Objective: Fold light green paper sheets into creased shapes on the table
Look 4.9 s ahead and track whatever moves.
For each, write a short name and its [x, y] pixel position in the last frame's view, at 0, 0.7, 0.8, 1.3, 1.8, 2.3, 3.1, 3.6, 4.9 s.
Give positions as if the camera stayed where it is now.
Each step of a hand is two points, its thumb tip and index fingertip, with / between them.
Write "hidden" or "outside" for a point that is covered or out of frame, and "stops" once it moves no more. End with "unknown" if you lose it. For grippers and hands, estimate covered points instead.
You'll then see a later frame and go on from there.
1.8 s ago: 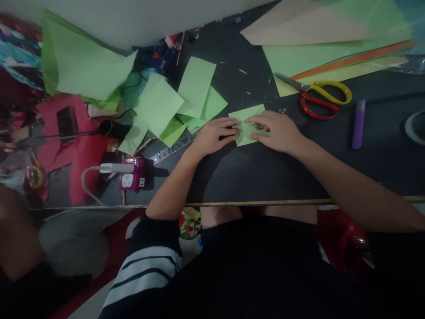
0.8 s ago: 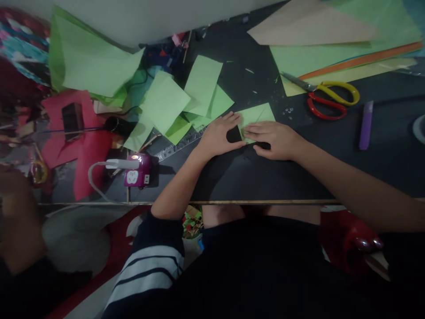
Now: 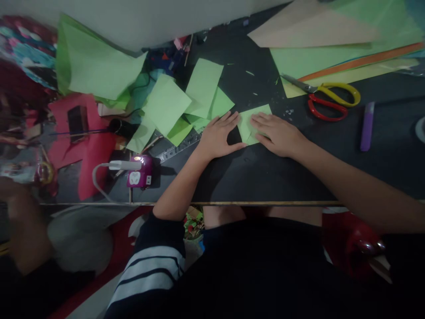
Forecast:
folded light green paper: [255, 124] [255, 124] [254, 125] [253, 124] [251, 123] [252, 135] [273, 183] [274, 107] [271, 99]
left hand: [248, 148]/[242, 117] [248, 137]/[243, 112] [249, 139]/[244, 111] [240, 148]/[243, 134] [240, 153]/[239, 132] [254, 166]/[243, 148] [259, 200]/[261, 200] [267, 84]/[260, 93] [270, 91]/[261, 95]
right hand: [253, 135]/[244, 119] [253, 135]/[243, 121] [253, 135]/[243, 121] [253, 134]/[241, 119] [252, 133]/[242, 119] [250, 150]/[244, 144] [290, 200]/[279, 207] [271, 78]/[259, 79] [289, 70]/[290, 81]

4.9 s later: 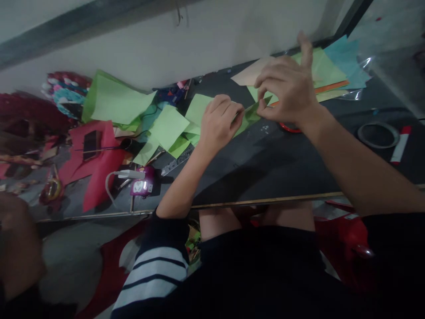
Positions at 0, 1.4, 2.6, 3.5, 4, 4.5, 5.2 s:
folded light green paper: [247, 118] [251, 122] [243, 140] [245, 144] stops
left hand: [245, 113]/[241, 116] [253, 96]/[247, 107] [248, 100]/[241, 104] [242, 148]/[243, 136] [242, 163]/[239, 151] [239, 152]/[239, 139] [238, 150]/[239, 149]
right hand: [255, 99]/[257, 106] [255, 102]/[254, 105] [258, 127]/[248, 134] [252, 154]/[246, 157] [246, 144]/[240, 138] [245, 142]/[241, 136] [245, 145]/[243, 146]

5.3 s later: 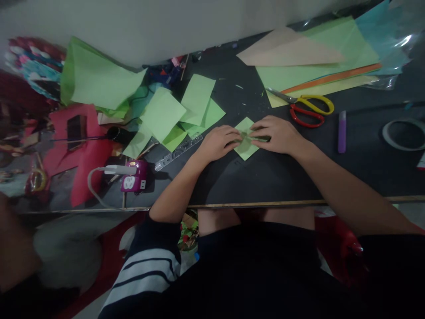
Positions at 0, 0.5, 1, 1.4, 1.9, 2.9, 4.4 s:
left hand: [239, 143]/[242, 142] [239, 145]/[242, 138] [242, 148]/[236, 126] [241, 149]/[235, 128] [239, 144]/[230, 141] [242, 155]/[244, 153] [241, 146]/[237, 154]
right hand: [249, 140]/[246, 139] [249, 152]/[249, 136] [252, 148]/[263, 148] [258, 156]/[250, 137] [258, 148]/[249, 142] [261, 153]/[255, 157] [262, 144]/[268, 151]

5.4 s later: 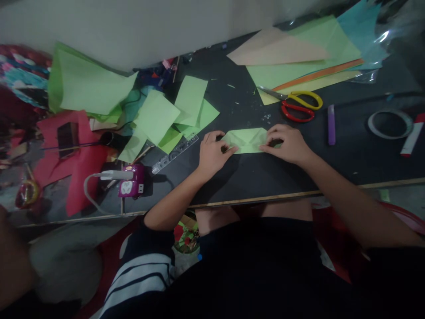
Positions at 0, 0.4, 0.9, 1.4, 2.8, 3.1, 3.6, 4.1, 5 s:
folded light green paper: [246, 140] [246, 140] [246, 136] [243, 137] [245, 143] [242, 143] [241, 139] stops
left hand: [233, 147]/[225, 154] [233, 145]/[226, 153] [232, 141]/[227, 145] [244, 167]/[243, 146] [237, 138]/[244, 131] [244, 161]/[243, 150] [232, 149]/[236, 145] [230, 144]/[230, 142] [231, 144]/[230, 149]
right hand: [258, 146]/[265, 148] [260, 143]/[265, 148] [259, 139]/[263, 143] [252, 145]/[240, 133] [258, 152]/[247, 156] [249, 156]/[243, 152] [249, 145]/[246, 148] [243, 136]/[240, 130] [245, 140]/[239, 140]

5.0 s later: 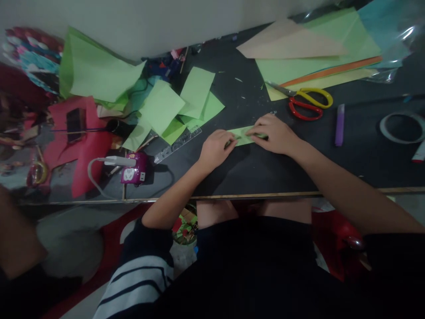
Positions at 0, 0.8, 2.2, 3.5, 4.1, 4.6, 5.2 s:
left hand: [235, 139]/[233, 145] [230, 137]/[232, 139] [251, 152]/[245, 132] [240, 151]/[237, 136] [231, 132]/[233, 117] stops
right hand: [249, 136]/[243, 136] [250, 134]/[248, 135] [247, 155]/[237, 132] [247, 147]/[247, 127] [250, 152]/[255, 130] [229, 139]/[228, 123] [255, 143]/[256, 128]

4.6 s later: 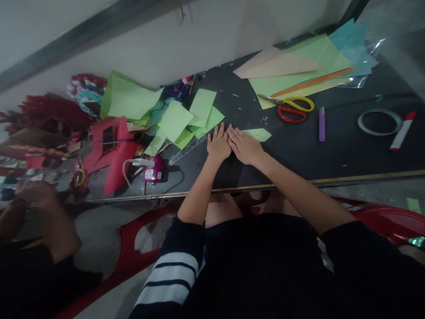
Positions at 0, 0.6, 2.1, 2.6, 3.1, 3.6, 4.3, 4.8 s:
folded light green paper: [244, 136] [245, 136] [232, 125] [237, 122] [239, 125] [244, 118] [241, 129] [239, 125]
left hand: [227, 138]/[229, 125] [229, 137]/[231, 125] [230, 116]/[225, 130] [236, 117]/[233, 128] [236, 120]/[235, 124] [236, 124]/[235, 122] [231, 122]/[231, 128] [227, 119]/[225, 127]
right hand: [229, 142]/[228, 130] [251, 144]/[252, 132] unknown

